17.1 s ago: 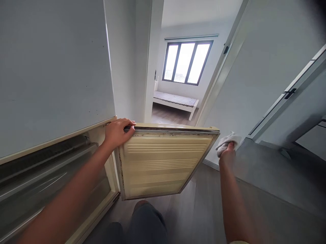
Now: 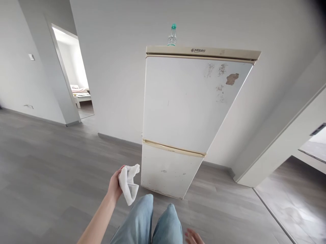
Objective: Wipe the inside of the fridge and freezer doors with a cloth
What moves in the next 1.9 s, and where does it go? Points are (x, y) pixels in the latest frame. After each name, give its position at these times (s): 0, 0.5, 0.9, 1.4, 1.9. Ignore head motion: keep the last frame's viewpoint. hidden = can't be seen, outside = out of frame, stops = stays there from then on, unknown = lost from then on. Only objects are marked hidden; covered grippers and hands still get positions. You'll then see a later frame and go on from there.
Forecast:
white cloth: (129, 182) (140, 192) (144, 197) (149, 201) (150, 204)

